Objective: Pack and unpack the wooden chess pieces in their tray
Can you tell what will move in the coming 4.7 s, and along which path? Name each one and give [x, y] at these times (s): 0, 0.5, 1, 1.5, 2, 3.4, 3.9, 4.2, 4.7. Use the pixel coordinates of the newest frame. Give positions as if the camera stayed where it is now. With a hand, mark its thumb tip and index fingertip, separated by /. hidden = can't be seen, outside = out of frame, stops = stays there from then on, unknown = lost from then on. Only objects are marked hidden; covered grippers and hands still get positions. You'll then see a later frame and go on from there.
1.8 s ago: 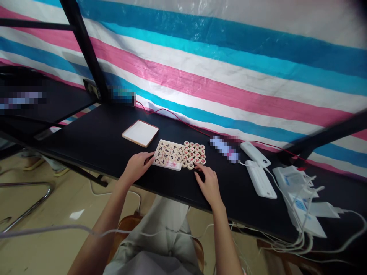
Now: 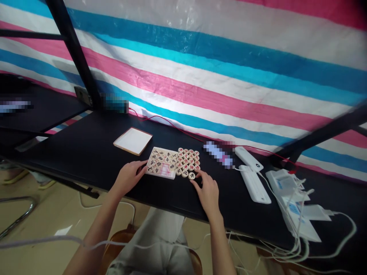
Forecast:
round wooden chess piece, black character: hidden hidden hidden [172, 164] [186, 166] [198, 175] stops
right hand: [194, 179]/[196, 173] [197, 179]/[193, 177] [194, 177]/[189, 174] [174, 168]/[173, 165] [186, 166]/[188, 163] [201, 178]/[201, 174] [199, 179]/[202, 170] [194, 178]/[196, 170] [189, 177]/[188, 170]

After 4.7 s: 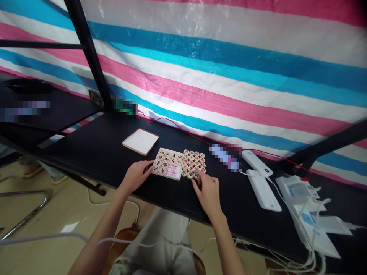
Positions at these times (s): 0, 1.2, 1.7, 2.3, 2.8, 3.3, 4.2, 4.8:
round wooden chess piece, black character: hidden hidden hidden hidden hidden [179, 161] [185, 164] [189, 182]
right hand: [194, 179]/[193, 172] [188, 183]/[188, 178] [187, 184]/[187, 184] [188, 179]/[185, 177] [180, 163]/[180, 160] [179, 166]/[179, 162] [185, 166]/[186, 159] [194, 188]/[190, 184]

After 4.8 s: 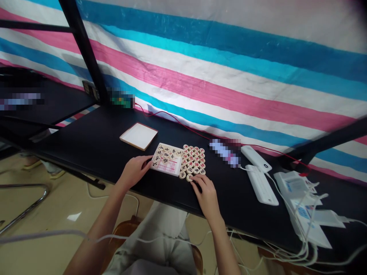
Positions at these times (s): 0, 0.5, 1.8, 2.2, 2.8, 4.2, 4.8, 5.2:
round wooden chess piece, black character: hidden hidden [165, 161] [179, 160] [197, 180] hidden hidden [196, 177]
round wooden chess piece, black character: hidden hidden hidden hidden hidden hidden [175, 156] [190, 162]
right hand: [194, 183]/[190, 180] [196, 181]/[191, 178] [165, 165]/[167, 159] [176, 163]/[178, 158] [201, 182]/[200, 181] [191, 178]/[188, 176] [174, 162]/[174, 158] [190, 165]/[191, 160]

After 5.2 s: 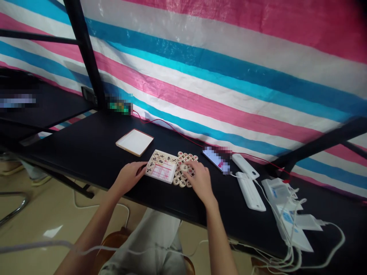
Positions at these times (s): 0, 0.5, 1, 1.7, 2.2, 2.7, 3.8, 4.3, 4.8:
round wooden chess piece, black character: [184, 168] [196, 187] [195, 185] stops
round wooden chess piece, black character: hidden hidden hidden hidden hidden hidden [160, 163] [182, 180] [177, 187]
left hand: [147, 168]/[148, 164] [147, 168]/[148, 164] [147, 168]/[148, 164] [147, 168]/[148, 164] [147, 168]/[148, 164] [147, 168]/[148, 164] [144, 168]/[147, 164] [141, 173]/[145, 167] [143, 174]/[145, 168]
right hand: [184, 170]/[184, 166] [198, 191]/[198, 184] [198, 189]/[198, 189] [194, 189]/[194, 190] [189, 189]/[190, 191] [183, 187]/[187, 193] [159, 167]/[159, 161] [179, 181]/[182, 176] [178, 192]/[181, 187]

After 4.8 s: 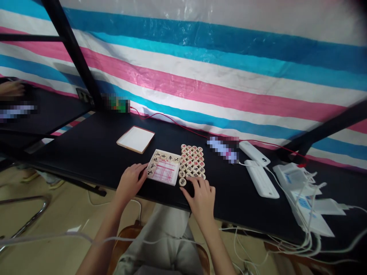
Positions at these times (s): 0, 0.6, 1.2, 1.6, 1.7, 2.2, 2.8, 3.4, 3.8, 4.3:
round wooden chess piece, black character: [151, 173] [151, 173] [151, 173] [151, 173] [151, 173] [151, 173] [151, 173] [151, 173] [189, 184] [189, 184]
right hand: [184, 187]/[187, 182] [184, 186]/[186, 187] [181, 185]/[186, 183] [183, 188]/[180, 182] [184, 187]/[180, 182] [183, 184]/[180, 179] [152, 177]/[152, 174] [151, 176]/[150, 170] [190, 188]/[190, 182] [192, 189]/[193, 188]

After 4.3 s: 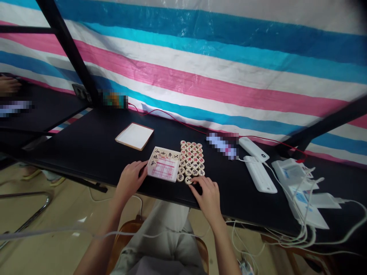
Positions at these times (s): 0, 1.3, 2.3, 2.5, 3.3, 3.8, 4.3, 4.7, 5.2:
round wooden chess piece, black character: [153, 162] [167, 165] [195, 185] [196, 182] [197, 179] stops
right hand: [192, 184]/[192, 183] [168, 170]/[165, 165] [198, 188]/[198, 183] [199, 186]/[200, 184] [191, 190]/[188, 191] [199, 190]/[194, 189] [194, 192]/[189, 189] [188, 189]/[182, 185] [194, 189]/[189, 185]

